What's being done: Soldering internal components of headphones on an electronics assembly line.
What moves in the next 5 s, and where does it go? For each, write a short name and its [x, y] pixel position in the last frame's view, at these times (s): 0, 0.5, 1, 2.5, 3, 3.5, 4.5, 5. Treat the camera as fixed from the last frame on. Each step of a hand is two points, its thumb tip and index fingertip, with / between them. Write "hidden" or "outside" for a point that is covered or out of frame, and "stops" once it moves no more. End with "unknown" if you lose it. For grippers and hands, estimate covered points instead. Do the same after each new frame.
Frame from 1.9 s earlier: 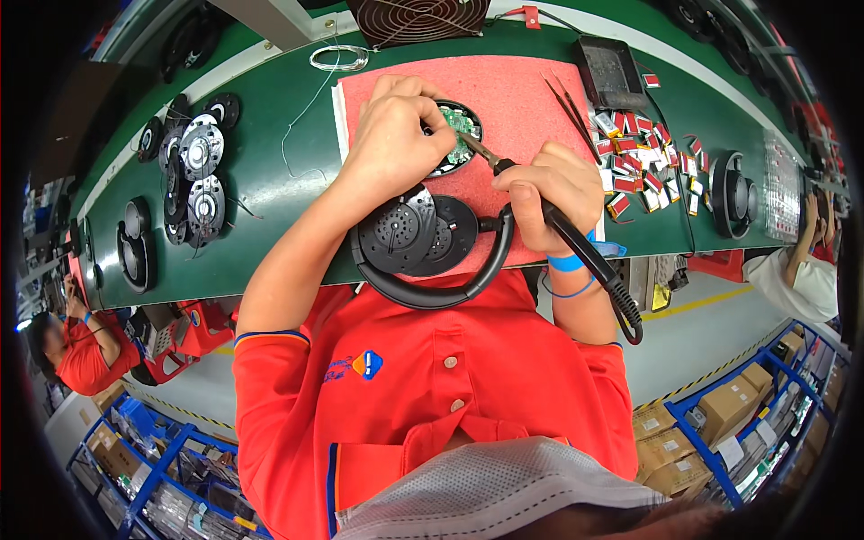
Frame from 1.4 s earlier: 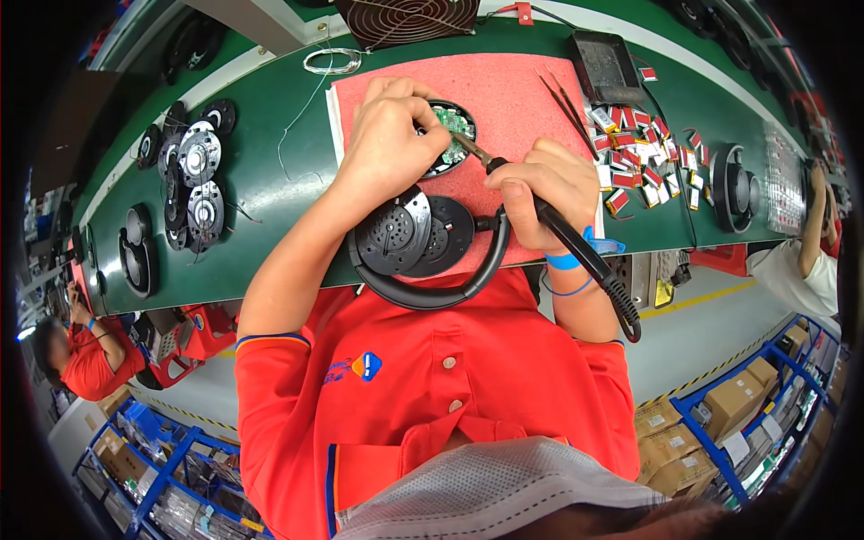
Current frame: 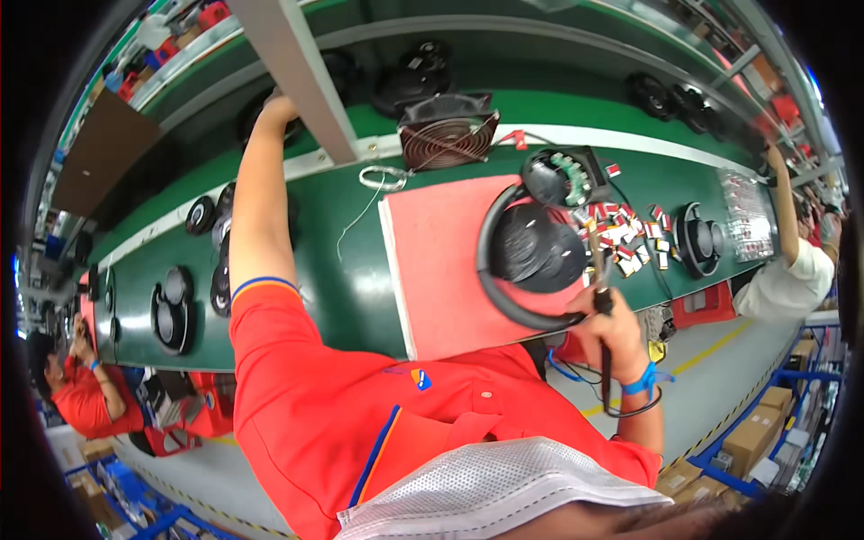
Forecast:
soldering iron with black handle: [603, 313] [596, 108] [574, 208] [500, 242] [520, 228] [545, 220] [514, 234] [540, 256]
black headphones with open earcup: [537, 243] [567, 77] [589, 121] stops
black headphones with open earcup: [267, 119] [233, 90] [459, 290] [444, 300] [455, 294] [453, 311] [458, 294] [455, 294]
round black speaker plate with wires: [269, 225] [269, 225] [269, 225] [262, 239] [346, 271] [453, 310] [447, 308] [446, 310]
left hand: [316, 94]/[313, 79] [191, 92]/[179, 85] [427, 262]/[421, 231] [277, 231]/[280, 227] [449, 260]/[443, 257] [495, 250]/[497, 243] [462, 234]/[460, 231] [453, 243]/[448, 238]
right hand: [576, 334]/[583, 331] [579, 108]/[583, 92] [565, 221]/[564, 210] [489, 255]/[481, 246] [483, 252]/[493, 228] [508, 238]/[522, 221] [484, 245]/[489, 230] [537, 284]/[526, 245]

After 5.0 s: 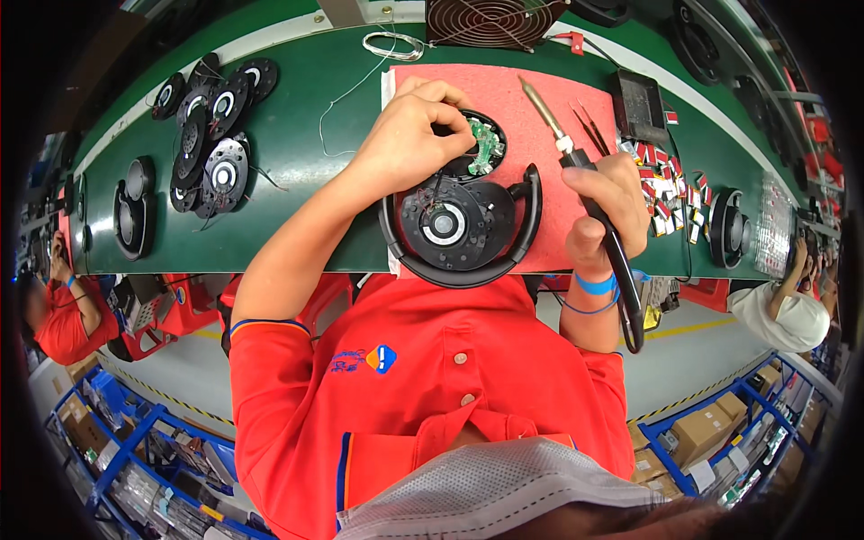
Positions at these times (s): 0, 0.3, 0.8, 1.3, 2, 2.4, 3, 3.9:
soldering iron with black handle: [590, 192] [573, 208] [556, 201] [565, 205] [560, 204] [558, 206] [569, 211] [574, 213]
right hand: [582, 231]/[569, 169] [577, 202]/[552, 197] [549, 185]/[536, 189] [556, 190]/[543, 193] [542, 186]/[537, 194] [541, 184]/[536, 195] [556, 188]/[547, 197] [566, 192]/[553, 197]

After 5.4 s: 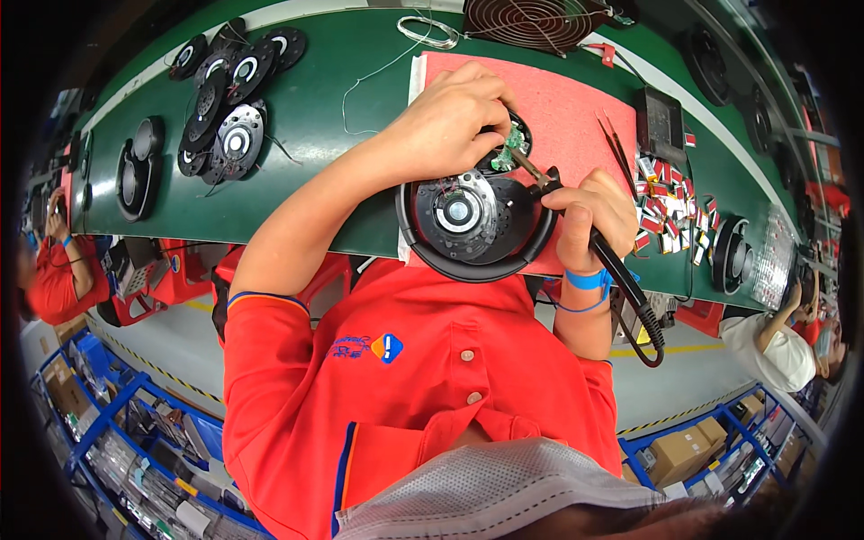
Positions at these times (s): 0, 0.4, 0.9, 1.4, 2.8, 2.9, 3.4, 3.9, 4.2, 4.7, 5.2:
soldering iron with black handle: [576, 216] [584, 219] [574, 218] [597, 221] [711, 59] [707, 62] [687, 55] [614, 9] [666, 37] [669, 215] [614, 293]
black headphones with open earcup: [479, 207] [482, 206] [487, 209] [492, 203] [723, 38] [724, 36] [745, 68] [745, 68] [745, 68] [745, 68] hidden
black folded headphones: [139, 167] [139, 167] [139, 167] [139, 167] [98, 171] [105, 140] [246, 88] [127, 165] stops
black headphones with open earcup: hidden hidden hidden hidden [674, 19] [674, 19] [674, 19] [680, 28] [702, 18] [746, 142] [318, 241]
left hand: [493, 138]/[493, 132] [494, 138]/[494, 132] [495, 147]/[495, 138] [491, 144]/[493, 132] [118, 226]/[111, 223] [112, 228]/[100, 215] [198, 211]/[191, 188] [132, 190]/[124, 193] [139, 186]/[134, 185] [355, 108]/[384, 60] [329, 195]/[335, 178]
right hand: [571, 197]/[556, 199] [584, 204]/[565, 201] [561, 196]/[553, 204] [603, 202]/[576, 201] [701, 58]/[695, 34] [701, 59]/[697, 37] [691, 51]/[689, 35] [613, 15]/outside [664, 45]/[658, 24] [653, 215]/[662, 205] [566, 266]/[577, 293]

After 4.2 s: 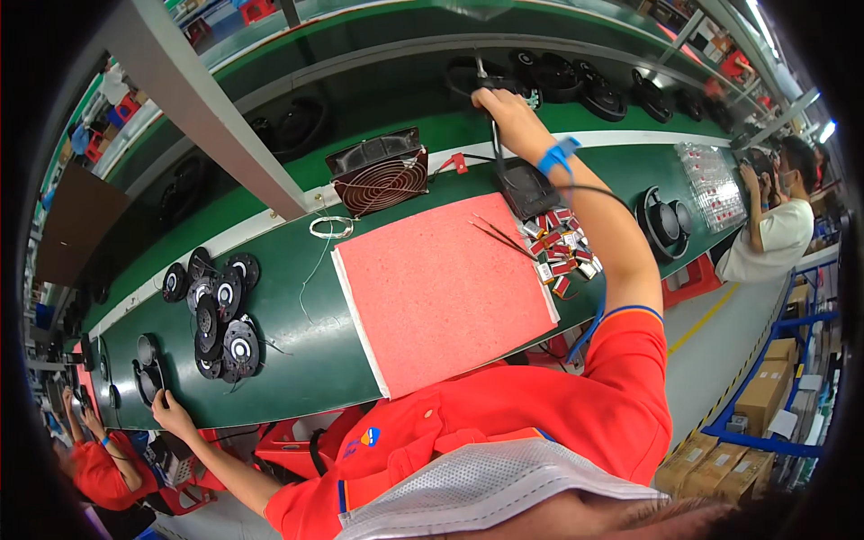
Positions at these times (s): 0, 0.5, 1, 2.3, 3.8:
soldering iron with black handle: [490, 108] [538, 262] [530, 343] [469, 289] [548, 293]
black headphones with open earcup: [486, 81] [492, 204] [300, 391] outside hidden
left hand: [165, 392]/[160, 391] [305, 312]/[304, 282] [314, 371]/[312, 360] outside [241, 413]/[256, 391]
right hand: [494, 115]/[477, 104] [531, 269]/[524, 262] [492, 345]/[502, 360] [458, 301]/[456, 299] [525, 290]/[529, 293]

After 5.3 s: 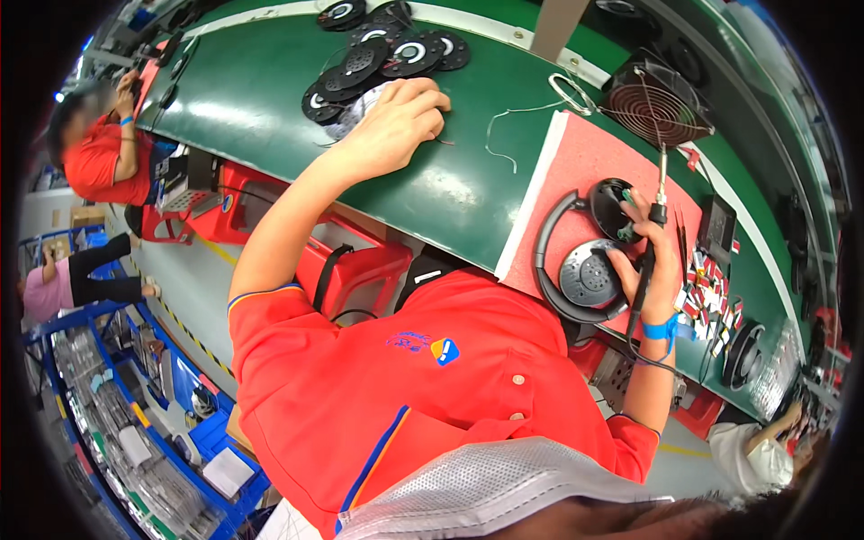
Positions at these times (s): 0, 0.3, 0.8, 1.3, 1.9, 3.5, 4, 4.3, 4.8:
soldering iron with black handle: [652, 240] [640, 243] [671, 251] [644, 244] [634, 234] [644, 268] stops
black headphones with open earcup: [589, 256] [576, 248] [592, 254] [578, 252] [563, 249] stops
round black speaker plate with wires: [362, 121] [418, 131] [489, 174] [558, 225] [526, 217] stops
round black speaker plate with wires: hidden [406, 176] [423, 176] stops
left hand: [429, 134]/[432, 129] [510, 124]/[516, 112] [613, 232]/[614, 227] [620, 212]/[615, 209] [590, 189]/[588, 187] stops
right hand: [607, 253]/[634, 229] [605, 237]/[623, 226] [631, 238]/[659, 236] [613, 235]/[633, 228] [616, 226]/[626, 216] [631, 252]/[630, 253] [643, 255]/[631, 252] stops

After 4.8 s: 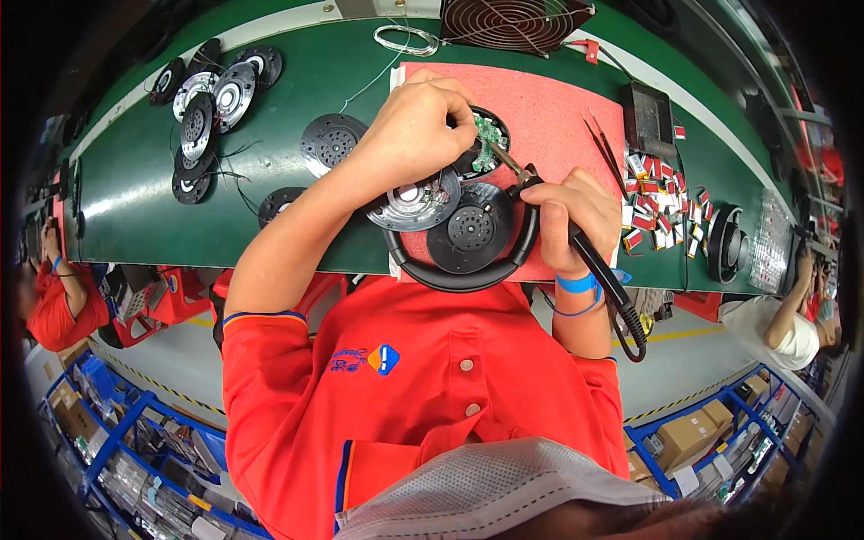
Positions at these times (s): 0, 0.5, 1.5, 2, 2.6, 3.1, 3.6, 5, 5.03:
soldering iron with black handle: [555, 207] [560, 212] [560, 214] [555, 212] [559, 213] [558, 213] [559, 216] [585, 225] [592, 223]
left hand: [463, 129]/[462, 127] [463, 130]/[462, 128] [465, 132]/[463, 128] [465, 134]/[461, 128] [463, 132]/[458, 130] [466, 134]/[460, 131] [470, 141]/[469, 133] [472, 142]/[479, 136] [472, 142]/[478, 136]
right hand: [546, 197]/[536, 193] [551, 199]/[541, 195] [553, 199]/[540, 197] [546, 196]/[534, 195] [549, 199]/[537, 197] [548, 200]/[537, 198] [550, 202]/[538, 200] [580, 216]/[563, 197] [591, 222]/[572, 196]

